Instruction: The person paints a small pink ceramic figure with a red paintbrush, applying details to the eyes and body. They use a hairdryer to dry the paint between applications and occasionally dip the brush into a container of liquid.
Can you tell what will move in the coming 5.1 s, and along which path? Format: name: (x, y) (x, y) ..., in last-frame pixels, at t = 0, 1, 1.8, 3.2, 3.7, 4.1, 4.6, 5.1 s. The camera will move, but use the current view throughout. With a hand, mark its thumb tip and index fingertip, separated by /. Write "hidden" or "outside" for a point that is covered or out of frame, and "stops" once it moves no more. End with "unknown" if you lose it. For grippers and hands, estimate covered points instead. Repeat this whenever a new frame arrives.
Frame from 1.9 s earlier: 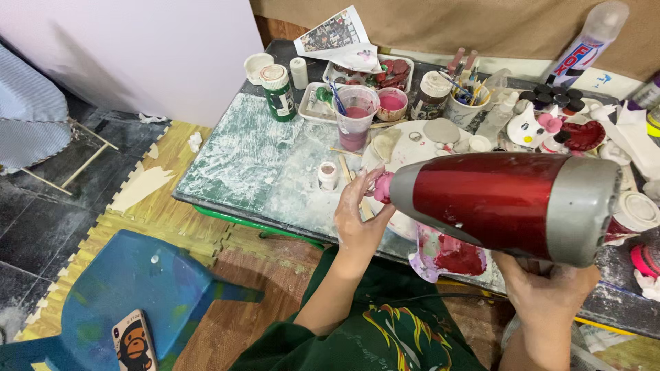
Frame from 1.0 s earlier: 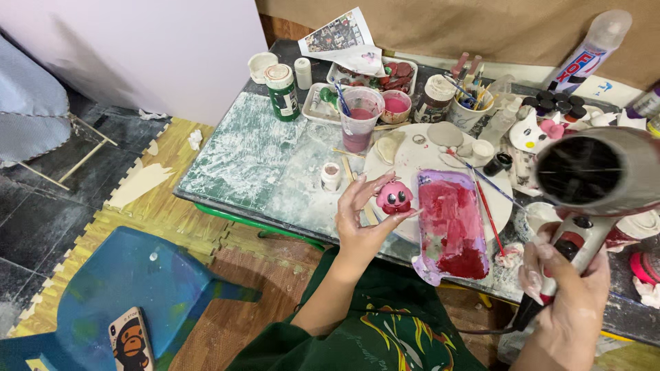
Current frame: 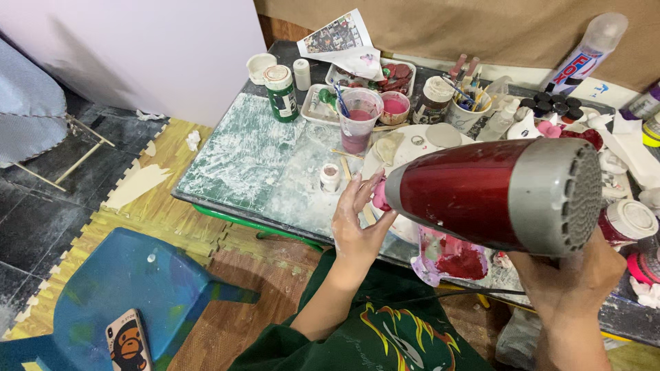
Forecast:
red and silver hairdryer: (490, 196) (497, 134) (417, 140) (415, 138) (418, 142) (412, 134) stops
left hand: (399, 210)/(358, 174) (395, 206)/(374, 162) (408, 190)/(383, 125) (408, 185)/(389, 124) (411, 191)/(392, 132) (405, 181)/(384, 121) stops
right hand: (503, 226)/(541, 213) (513, 187)/(554, 165) (454, 189)/(469, 145) (451, 184)/(462, 141) (455, 190)/(469, 148) (450, 179)/(460, 139) (452, 177)/(462, 136) (455, 179)/(466, 136)

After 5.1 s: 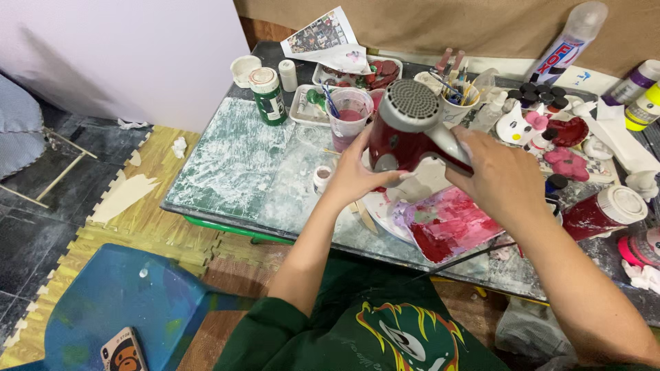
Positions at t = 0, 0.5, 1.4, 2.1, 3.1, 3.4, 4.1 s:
red and silver hairdryer: (405, 129) (386, 125) (424, 112) (236, 160) (273, 161) stops
small pink ceramic figure: (378, 188) (378, 188) (378, 188) (378, 188) (379, 184) (394, 203) (428, 218)
left hand: (401, 178)/(378, 120) (387, 174)/(366, 124) (407, 160)/(381, 95) (279, 187)/(273, 186) (335, 204)/(313, 171) (394, 226)/(383, 175) (415, 235)/(422, 197)
right hand: (446, 175)/(456, 131) (432, 170)/(438, 125) (462, 171)/(482, 124) (345, 247)/(344, 212) (379, 202)/(377, 160) (399, 225)/(402, 170) (433, 246)/(453, 184)

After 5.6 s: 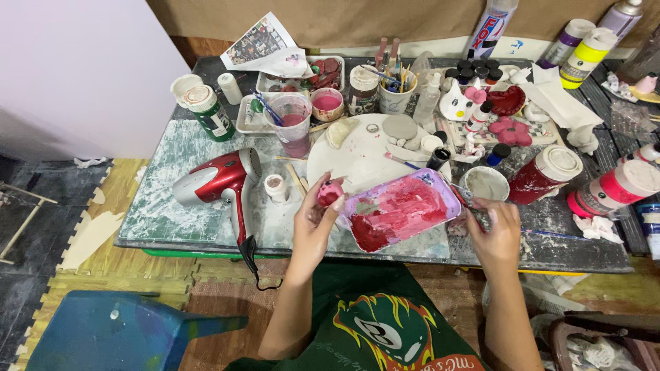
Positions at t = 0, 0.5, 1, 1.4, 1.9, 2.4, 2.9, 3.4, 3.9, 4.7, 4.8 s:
small pink ceramic figure: (329, 194) (335, 198) (325, 196) (326, 197) (356, 218) (286, 219) (264, 224) (299, 208) (324, 161) (331, 165) (331, 165)
red paintbrush: (464, 202) (489, 200) (547, 235) (554, 225) (408, 236) (356, 180) (286, 168) (378, 142) (421, 135) (416, 187) (450, 190)
small white paint bottle: (275, 188) (275, 188) (275, 188) (275, 188) (275, 188) (275, 188) (280, 188) (345, 167) (383, 152) (354, 195) (348, 200)
left hand: (339, 204)/(329, 174) (342, 208)/(335, 178) (336, 208)/(317, 175) (338, 208)/(315, 174) (361, 234)/(347, 193) (299, 227)/(266, 198) (280, 231)/(242, 205) (315, 219)/(287, 183) (337, 174)/(323, 141) (362, 215)/(362, 166) (360, 212)/(356, 171)
right hand: (468, 214)/(477, 203) (486, 208)/(503, 201) (543, 229)/(538, 226) (547, 214)/(535, 213) (365, 249)/(391, 232) (330, 204)/(342, 187) (286, 195)/(281, 170) (354, 184)/(357, 142) (388, 168)/(399, 131) (364, 217)/(396, 190) (426, 241)/(428, 192)

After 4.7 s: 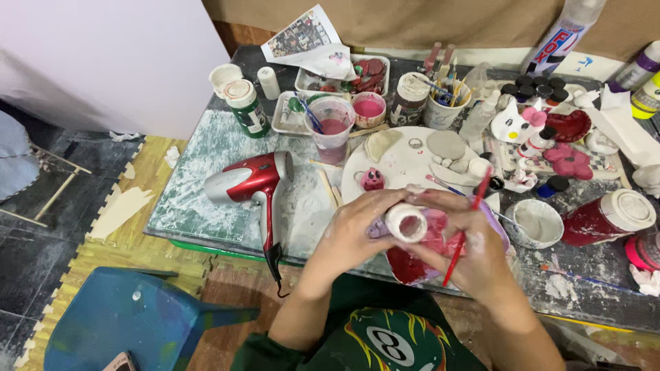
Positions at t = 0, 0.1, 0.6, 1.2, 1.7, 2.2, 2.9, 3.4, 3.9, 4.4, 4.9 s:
red paintbrush: (467, 222) (512, 237) (551, 338) (508, 340) (488, 324) (502, 323) (558, 269) (567, 263) (492, 276) (490, 265) (499, 273)
small white paint bottle: (398, 223) (391, 228) (397, 254) (409, 264) (407, 264) (408, 266) (397, 219) (405, 175) (416, 210) (417, 213) (424, 214)
left hand: (399, 240)/(408, 189) (399, 238)/(402, 195) (407, 263)/(402, 222) (413, 272)/(414, 229) (410, 273)/(412, 230) (410, 274)/(411, 231) (405, 232)/(401, 192) (411, 185)/(414, 150) (414, 224)/(423, 183) (413, 225)/(423, 186) (420, 227)/(428, 189)
right hand: (404, 246)/(445, 223) (482, 295)/(486, 235) (573, 358)/(577, 338) (474, 315)/(494, 319) (456, 302)/(473, 302) (477, 297)/(483, 299) (599, 273)/(576, 282) (615, 281)/(592, 274) (485, 266)/(491, 259) (475, 249)/(483, 248) (490, 260)/(495, 258)

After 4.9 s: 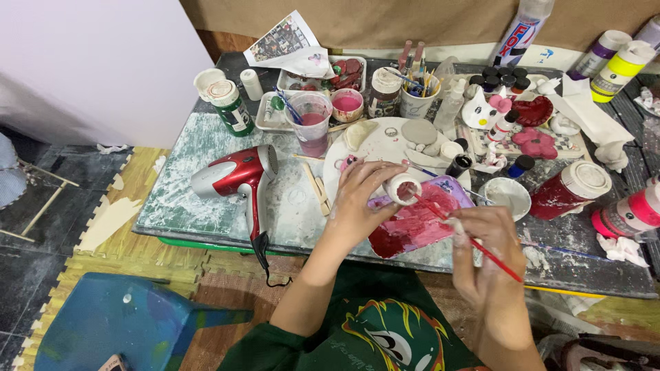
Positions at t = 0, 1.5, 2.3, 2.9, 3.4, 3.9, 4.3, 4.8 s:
small pink ceramic figure: (350, 163) (350, 163) (350, 163) (350, 163) (358, 180) (390, 246) (394, 256) (394, 259)
red paintbrush: (467, 237) (488, 215) (499, 201) (521, 205) (540, 237) (515, 304) (523, 312) (520, 309)
small white paint bottle: (398, 190) (403, 166) (393, 152) (386, 155) stops
left hand: (397, 207)/(401, 169) (398, 184)/(400, 149) (401, 171)/(392, 134) (349, 182)/(338, 137) (366, 199)/(356, 163) (393, 269)/(389, 228) (396, 278)/(395, 238) (397, 282)/(400, 240)
right hand: (459, 227)/(462, 224) (497, 210)/(497, 212) (528, 205)/(510, 201) (531, 208)/(526, 200) (533, 234)/(524, 238) (513, 299)/(521, 302) (514, 304)/(527, 300) (511, 302)/(513, 304)

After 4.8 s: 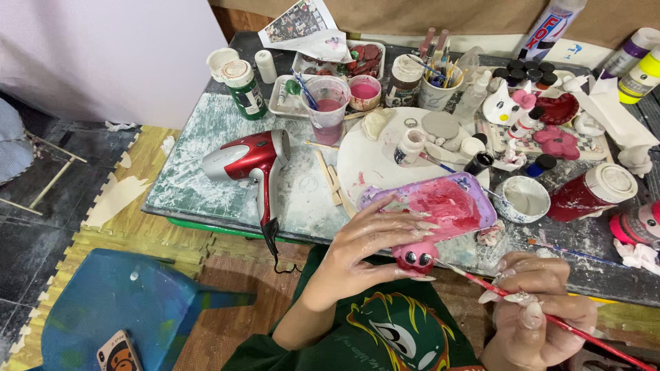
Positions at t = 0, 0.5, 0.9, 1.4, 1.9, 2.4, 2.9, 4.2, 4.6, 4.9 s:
small pink ceramic figure: (416, 256) (414, 255) (414, 256) (415, 256) (415, 256) (416, 253) (417, 252) (414, 251) (406, 242) (407, 242)
red paintbrush: (541, 313) (544, 315) (542, 314) (540, 313) (541, 313) (551, 316) (519, 316) (517, 313) (551, 309) (528, 309)
left hand: (413, 278)/(419, 236) (411, 278)/(417, 235) (411, 279)/(417, 236) (411, 279)/(418, 237) (411, 278)/(417, 236) (415, 277)/(421, 235) (414, 275)/(420, 236) (414, 270)/(418, 232) (410, 261)/(408, 223) (409, 263)/(409, 224)
right hand: (533, 306)/(533, 308) (538, 307)/(545, 303) (534, 309)/(539, 304) (537, 309)/(543, 302) (534, 309)/(539, 301) (562, 316)/(571, 312) (516, 310)/(526, 311) (519, 313)/(529, 309) (535, 297)/(565, 300) (506, 294)/(535, 295)

